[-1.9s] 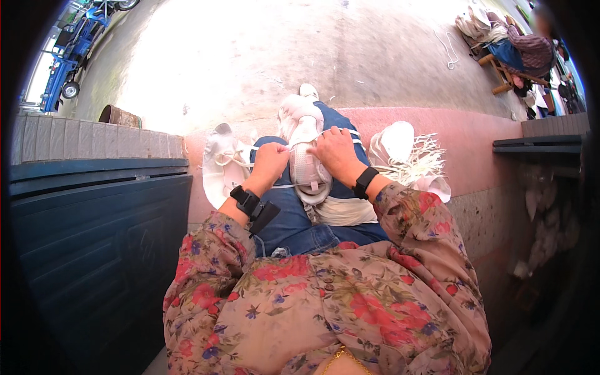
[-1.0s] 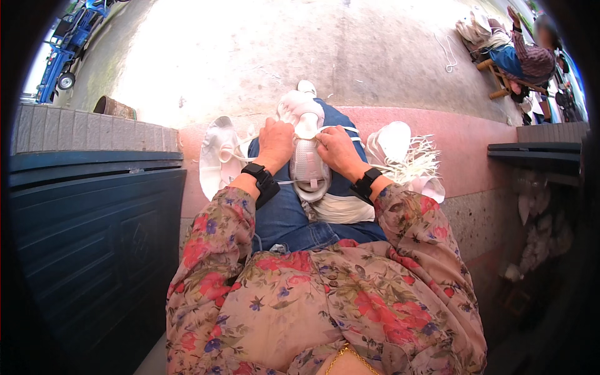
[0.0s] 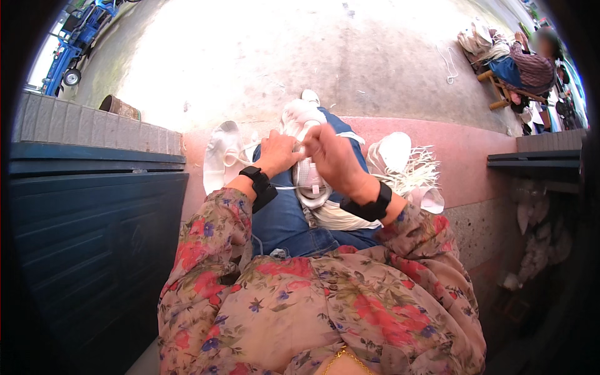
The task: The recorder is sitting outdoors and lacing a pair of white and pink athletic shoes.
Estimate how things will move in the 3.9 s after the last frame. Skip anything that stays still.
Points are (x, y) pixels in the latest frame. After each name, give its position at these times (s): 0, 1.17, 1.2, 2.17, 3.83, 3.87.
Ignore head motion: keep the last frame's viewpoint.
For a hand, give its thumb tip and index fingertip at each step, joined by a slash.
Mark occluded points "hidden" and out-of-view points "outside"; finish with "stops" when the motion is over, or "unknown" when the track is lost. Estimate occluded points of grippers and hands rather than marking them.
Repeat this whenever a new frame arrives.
white shoelace: (302, 144) (318, 152) (320, 153) (314, 152) (471, 122) (471, 121)
left hand: (301, 158)/(293, 149) (306, 173)/(311, 164) (309, 175)/(314, 167) (313, 157)/(312, 158) (321, 137)/(329, 120) (320, 138)/(328, 121)
right hand: (307, 141)/(308, 137) (321, 183)/(325, 179) (324, 184)/(329, 182) (320, 152)/(312, 151) unknown

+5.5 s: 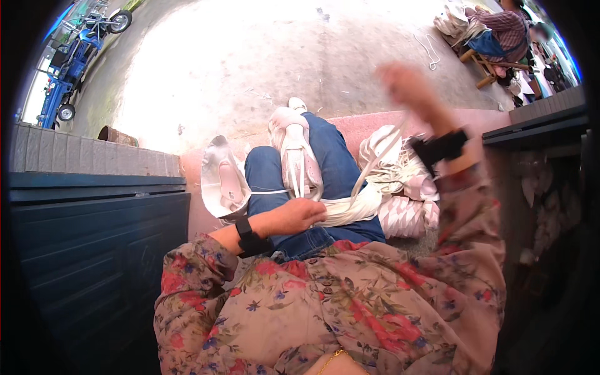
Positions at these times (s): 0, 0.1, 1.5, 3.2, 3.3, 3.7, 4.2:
white shoelace: (367, 171) (355, 188) (334, 177) (302, 140) (288, 146) (303, 145) (302, 145)
left hand: (327, 212)/(323, 213) (331, 218)/(325, 217) (311, 141)/(308, 139) (156, 93)/(154, 104) (120, 127)/(117, 138) (238, 144)/(237, 149) (284, 154)/(283, 154)
right hand: (388, 85)/(378, 79) (335, 144)/(333, 149) (312, 176)/(312, 186) (552, 63)/(545, 55) (533, 94)/(531, 92) (336, 158)/(334, 160) (324, 156)/(326, 157)

